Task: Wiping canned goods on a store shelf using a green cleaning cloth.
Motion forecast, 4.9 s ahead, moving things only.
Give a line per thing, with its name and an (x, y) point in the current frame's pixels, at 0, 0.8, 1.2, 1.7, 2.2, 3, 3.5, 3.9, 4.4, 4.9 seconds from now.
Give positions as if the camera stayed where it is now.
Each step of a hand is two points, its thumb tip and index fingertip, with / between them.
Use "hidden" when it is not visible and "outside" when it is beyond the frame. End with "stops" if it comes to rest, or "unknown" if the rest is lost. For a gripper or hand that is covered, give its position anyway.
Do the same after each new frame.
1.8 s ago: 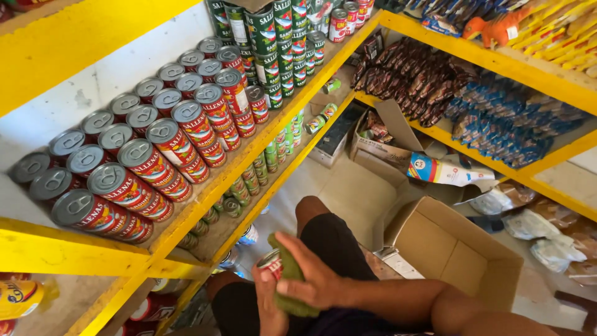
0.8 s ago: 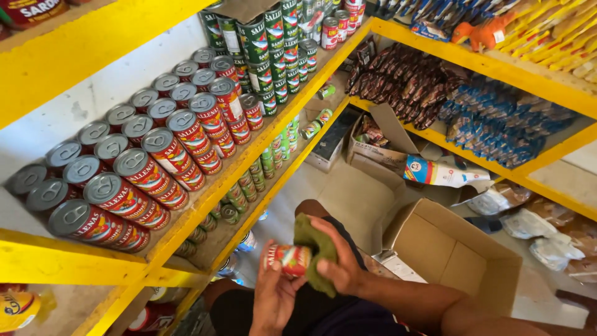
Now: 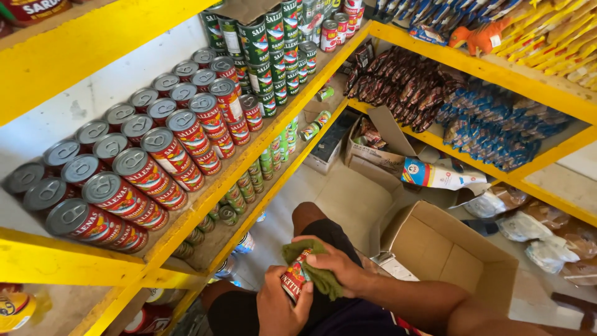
red sardine can: (298, 274) (296, 265) (296, 268) (299, 276) (299, 262) (303, 265) (311, 286) (286, 275) (302, 296) (292, 281)
green cleaning cloth: (316, 265) (319, 256) (316, 262) (316, 264) (322, 249) (323, 250) (314, 253) (309, 258) (320, 278) (309, 279)
left hand: (310, 285)/(285, 269) (262, 269)/(284, 258) (286, 274)/(283, 262) (274, 269)/(295, 262) (267, 268)/(290, 258) (300, 276)/(298, 264) (293, 273)/(320, 270) (271, 277)/(286, 262) (286, 274)/(316, 284) (274, 269)/(294, 280)
right hand: (313, 261)/(293, 245) (313, 277)/(304, 233) (310, 280)/(302, 238) (310, 290)/(300, 247) (317, 266)/(307, 225) (321, 268)/(303, 232) (311, 270)/(296, 234) (309, 275)/(296, 227) (314, 297)/(288, 262) (303, 308)/(287, 252)

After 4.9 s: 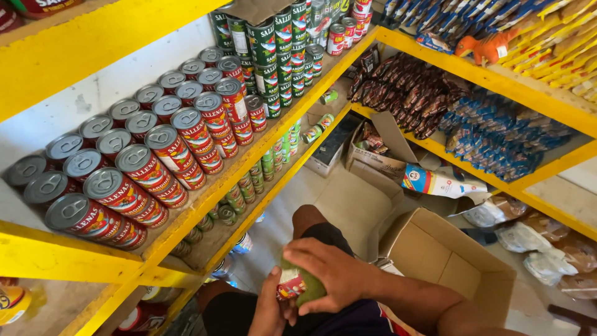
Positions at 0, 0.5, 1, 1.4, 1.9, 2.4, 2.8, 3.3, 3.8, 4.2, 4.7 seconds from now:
red sardine can: (291, 284) (289, 270) (296, 272) (297, 276) (299, 277) (296, 280) (296, 267) (304, 277) (279, 276) (298, 290) (298, 294)
green cleaning cloth: (309, 282) (314, 266) (319, 265) (315, 271) (318, 270) (319, 266) (321, 257) (321, 259) (307, 268) (298, 257) (294, 255)
left hand: (273, 270)/(293, 283) (289, 283)/(279, 263) (304, 290)/(285, 266) (276, 275)/(289, 263) (275, 272)/(293, 267) (273, 273)/(303, 267) (290, 275)/(283, 262) (292, 283)/(290, 271) (263, 274)/(271, 261) (289, 282)/(284, 264) (288, 285)/(286, 260)
right hand: (301, 311)/(288, 255) (306, 277)/(293, 239) (312, 267)/(294, 238) (305, 294)/(293, 247) (308, 291)/(296, 248) (310, 286)/(295, 247) (311, 270)/(299, 232) (315, 277)/(297, 239) (296, 287)/(292, 234) (296, 260)/(287, 219) (295, 252)/(287, 218)

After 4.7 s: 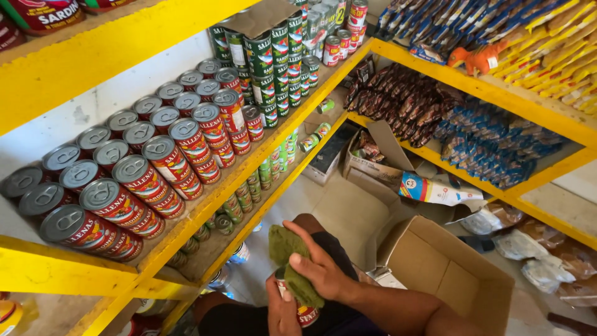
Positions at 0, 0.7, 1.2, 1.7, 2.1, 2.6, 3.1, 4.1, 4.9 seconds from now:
red sardine can: (298, 301) (298, 316) (281, 279) (283, 276) (288, 275) (292, 278) (291, 282) (294, 271) (285, 288)
green cleaning cloth: (293, 261) (311, 296) (304, 269) (305, 268) (310, 267) (313, 263) (311, 270) (310, 254) (303, 274)
left hand: (287, 292)/(285, 267) (291, 300)/(300, 294) (272, 280)/(279, 269) (277, 285)/(274, 272) (257, 278)/(291, 275) (267, 278)/(283, 267) (272, 278)/(293, 270) (300, 293)/(281, 271) (266, 279)/(296, 282)
right hand: (294, 259)/(285, 225) (316, 320)/(275, 287) (293, 289)/(283, 247) (295, 282)/(282, 244) (298, 290)/(285, 248) (305, 278)/(288, 243) (301, 286)/(285, 251) (302, 266)/(284, 237) (298, 298)/(277, 258)

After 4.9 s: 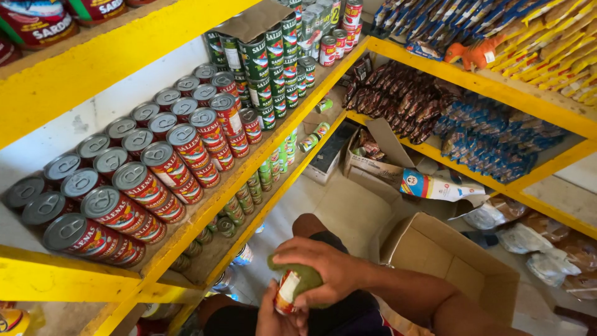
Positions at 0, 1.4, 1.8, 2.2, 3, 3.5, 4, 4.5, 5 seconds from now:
green cleaning cloth: (303, 276) (300, 282) (297, 285) (303, 274) (307, 271) (306, 274) (302, 283) (296, 291) (295, 285)
left hand: (269, 283)/(299, 285) (268, 288)/(274, 277) (261, 289)/(274, 276) (287, 301)/(267, 281) (294, 301)/(271, 282) (295, 302)/(274, 285) (264, 282)/(287, 281) (265, 284)/(283, 283) (256, 282)/(277, 275)
right hand: (299, 301)/(277, 261) (298, 306)/(276, 266) (288, 310)/(275, 265) (298, 281)/(279, 255) (301, 277)/(281, 253) (301, 277)/(281, 256) (293, 306)/(280, 267) (292, 317)/(274, 281) (288, 316)/(276, 270)

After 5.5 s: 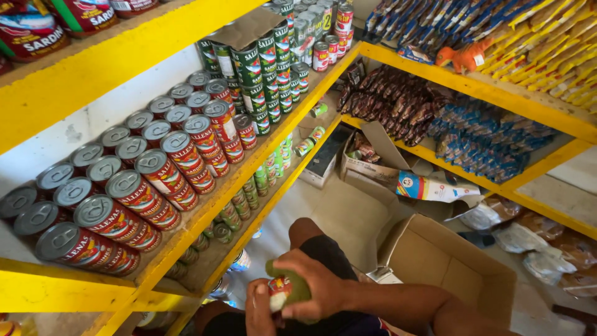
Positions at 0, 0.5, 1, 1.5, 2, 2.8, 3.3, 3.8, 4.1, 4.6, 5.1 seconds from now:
red sardine can: (279, 292) (279, 291) (302, 293) (284, 270) (277, 259) (277, 263) (276, 265) (272, 267) (277, 271) (279, 273) (277, 279)
green cleaning cloth: (297, 285) (296, 285) (303, 251) (293, 247) (293, 254) (291, 255) (289, 260) (287, 263) (287, 259) (287, 257) (281, 253)
left hand: (258, 288)/(271, 284) (258, 286)/(276, 281) (292, 290)/(292, 278) (277, 272)/(286, 257) (266, 266)/(270, 239) (270, 267)/(269, 239) (276, 272)/(266, 243) (268, 274)/(264, 245) (273, 275)/(270, 245) (274, 277)/(271, 245) (266, 280)/(267, 265)
right hand: (287, 314)/(275, 266) (286, 310)/(275, 266) (295, 263)/(286, 228) (290, 258)/(284, 207) (295, 265)/(285, 215) (288, 270)/(283, 217) (294, 276)/(290, 222) (291, 283)/(286, 226) (290, 272)/(284, 220) (289, 270)/(282, 218) (285, 271)/(278, 220)

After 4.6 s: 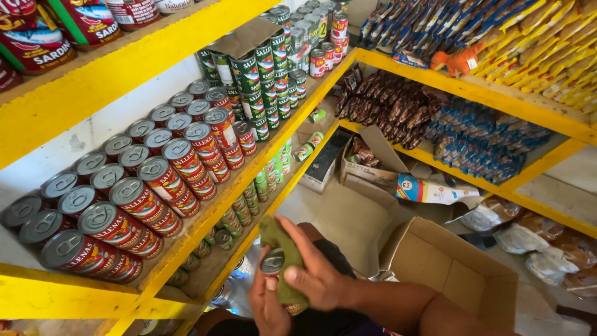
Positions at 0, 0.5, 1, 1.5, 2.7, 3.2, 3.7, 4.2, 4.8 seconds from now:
red sardine can: (279, 274) (278, 281) (285, 285) (281, 282) (286, 283) (279, 279) (267, 279) (266, 276) (261, 276)
green cleaning cloth: (286, 258) (281, 254) (286, 253) (284, 254) (284, 250) (283, 256) (285, 277) (295, 276) (285, 289)
left hand: (274, 279)/(270, 247) (266, 283)/(267, 267) (275, 284)/(277, 267) (268, 284)/(273, 271) (271, 280)/(277, 254) (256, 280)/(268, 256) (246, 287)/(274, 266) (258, 279)/(255, 262) (241, 279)/(249, 252)
right hand: (289, 271)/(281, 219) (285, 271)/(277, 222) (289, 273)/(281, 221) (286, 277)/(278, 223) (286, 261)/(272, 222) (287, 273)/(277, 227) (280, 311)/(282, 245) (295, 293)/(292, 241) (286, 317)/(283, 261)

